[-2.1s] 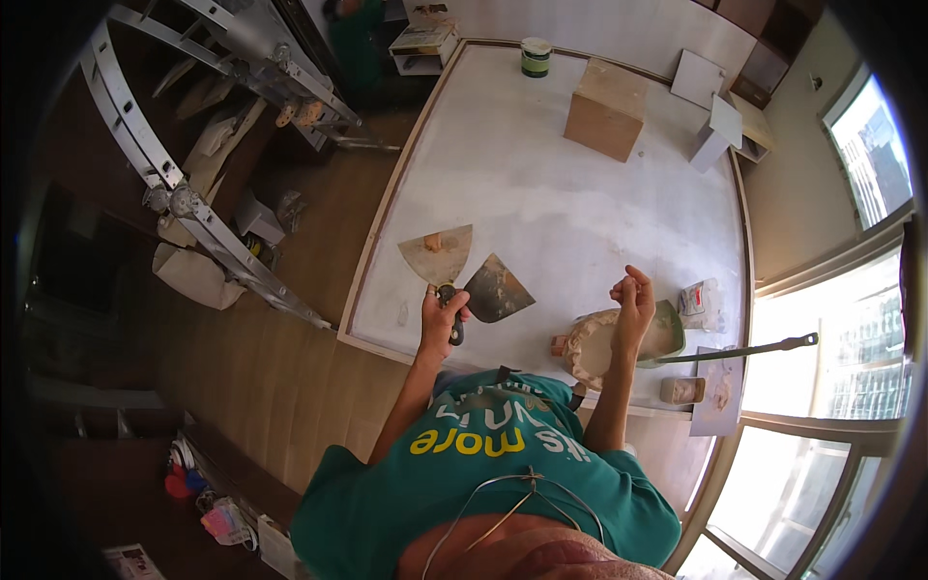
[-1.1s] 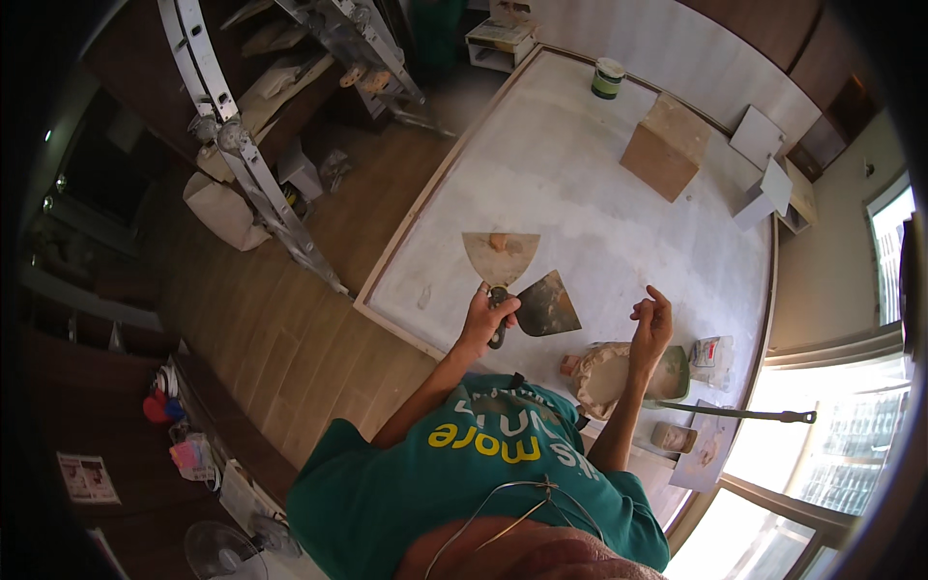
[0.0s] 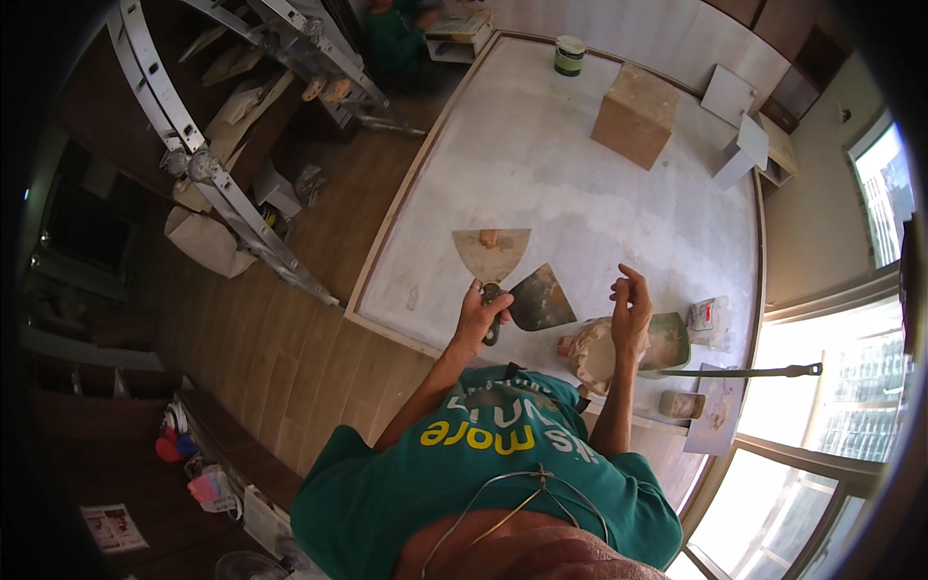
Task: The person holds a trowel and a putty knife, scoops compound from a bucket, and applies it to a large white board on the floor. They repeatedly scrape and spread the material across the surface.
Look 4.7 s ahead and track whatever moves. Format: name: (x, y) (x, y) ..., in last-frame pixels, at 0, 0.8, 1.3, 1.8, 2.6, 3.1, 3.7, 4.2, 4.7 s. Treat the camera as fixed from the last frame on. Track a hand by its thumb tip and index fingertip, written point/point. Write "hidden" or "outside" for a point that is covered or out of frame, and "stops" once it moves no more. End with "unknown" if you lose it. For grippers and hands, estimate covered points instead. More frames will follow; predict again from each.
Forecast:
right hand: (624, 281)/(621, 268) (622, 287)/(621, 272) (630, 293)/(632, 277) (631, 303)/(634, 289) (623, 300)/(627, 284) (614, 293)/(616, 277) (609, 288)/(610, 273) (604, 306)/(606, 291) (598, 310)/(601, 296)

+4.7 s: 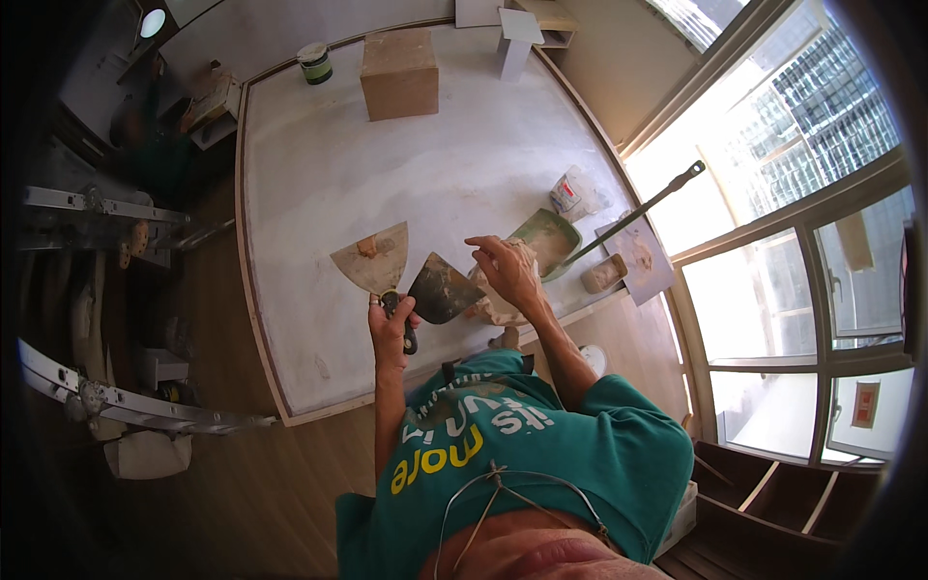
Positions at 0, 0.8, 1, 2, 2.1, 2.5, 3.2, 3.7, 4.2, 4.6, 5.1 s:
pair of wide metal putty knives: (405, 281) (376, 295) (377, 291) (383, 293) (385, 295) (396, 286) (396, 294) (403, 288) stops
left hand: (412, 299)/(397, 291) (388, 306)/(373, 302) (389, 304)/(373, 301) (397, 304)/(382, 299) (394, 311)/(379, 305) (403, 299)/(390, 293) (407, 308)/(393, 303) (412, 302)/(397, 293) stops
right hand: (479, 256)/(473, 244) (493, 236)/(487, 223) (499, 224)/(493, 211) (441, 302)/(428, 295) (455, 312)/(441, 308) (493, 166)/(492, 154) (462, 306)/(458, 301) (466, 311)/(462, 306) stops

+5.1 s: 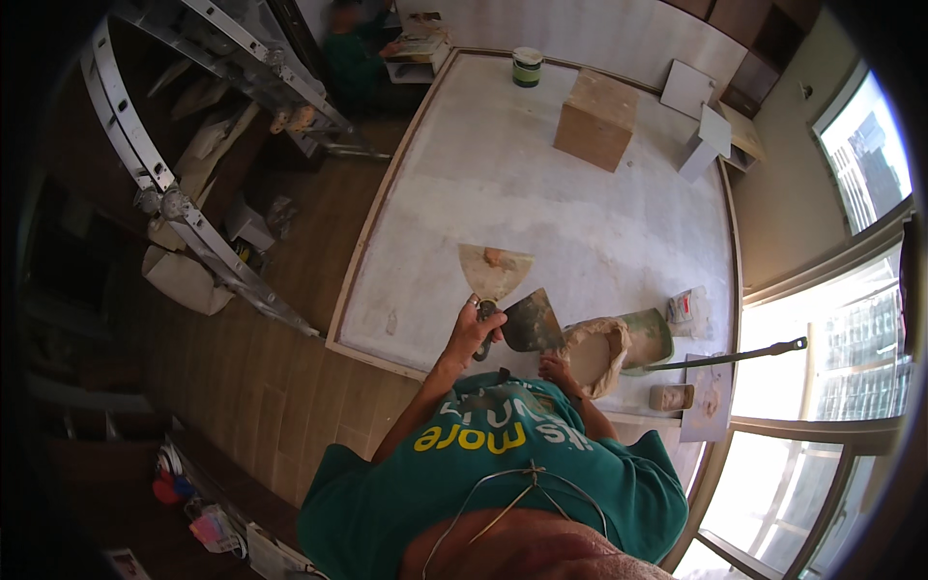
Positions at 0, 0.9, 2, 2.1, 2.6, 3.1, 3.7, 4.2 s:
right hand: (542, 359)/(538, 356) (542, 360)/(540, 356) (665, 214)/(686, 203) (683, 198)/(693, 193) (527, 376)/(522, 364) (545, 359)/(542, 355) (539, 376)/(536, 375) (537, 364)/(534, 365)

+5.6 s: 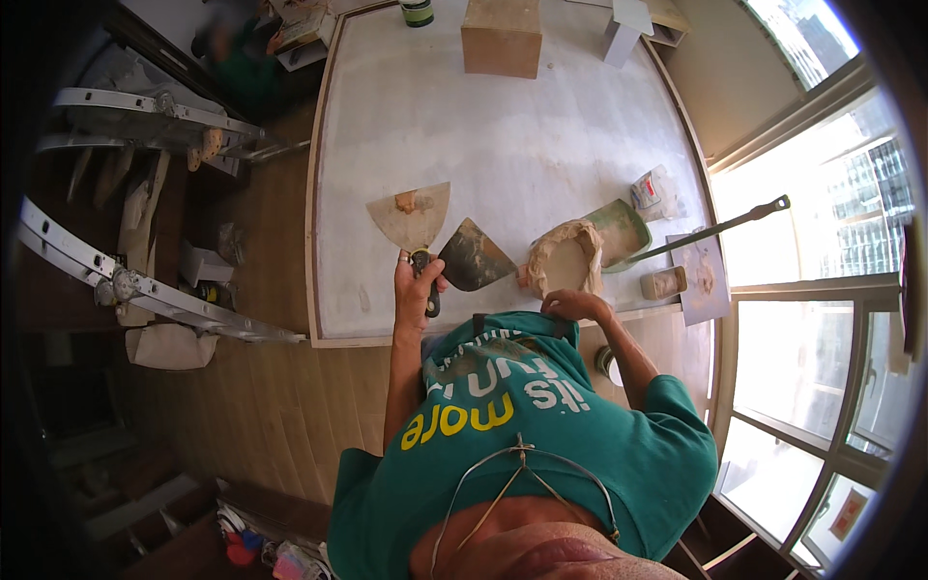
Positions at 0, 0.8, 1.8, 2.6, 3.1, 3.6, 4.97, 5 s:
pair of wide metal putty knives: (436, 244) (438, 238) (449, 234) (450, 228) (452, 237) (446, 243) stops
right hand: (547, 311)/(541, 311) (618, 146)/(613, 125) (577, 174)/(573, 156) (564, 316)/(553, 304) (575, 305)/(570, 292) (550, 327)/(549, 324) (530, 312)/(530, 306) (531, 312)/(530, 306)

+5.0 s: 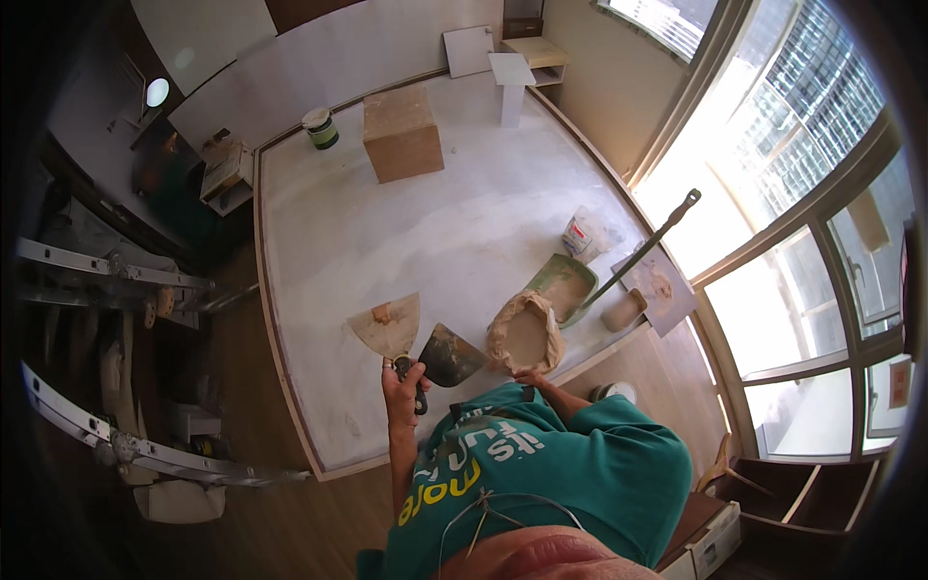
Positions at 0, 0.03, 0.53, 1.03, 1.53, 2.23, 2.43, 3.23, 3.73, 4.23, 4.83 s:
left hand: (422, 366)/(409, 356) (422, 366)/(409, 357) (429, 352)/(415, 338) (432, 354)/(419, 340) (429, 353)/(416, 338) (428, 355)/(417, 338) (430, 356)/(418, 339) (426, 360)/(414, 343) (424, 360)/(412, 352) stops
right hand: (512, 381)/(510, 376) (513, 380)/(510, 376) (520, 368)/(516, 366) (521, 368)/(519, 364) (518, 356)/(514, 353) (522, 365)/(518, 364) (521, 368)/(518, 363) (517, 368)/(513, 365) (516, 369)/(513, 365) (507, 285)/(504, 290) outside

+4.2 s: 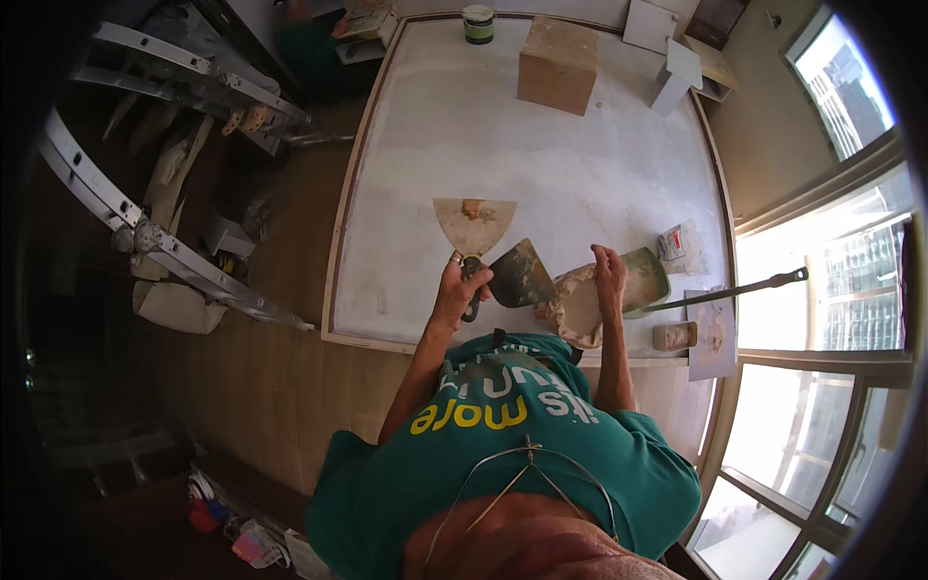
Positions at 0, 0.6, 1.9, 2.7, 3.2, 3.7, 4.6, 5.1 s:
pair of wide metal putty knives: (492, 257) (490, 251) (486, 246) (467, 247) (469, 260) stops
left hand: (487, 273)/(478, 262) (486, 270)/(476, 259) (485, 263)/(477, 251) (466, 265)/(457, 250) (470, 274)/(461, 263) stops
right hand: (596, 250)/(590, 253) outside (434, 380)/(413, 391) (475, 385)/(438, 374) unknown

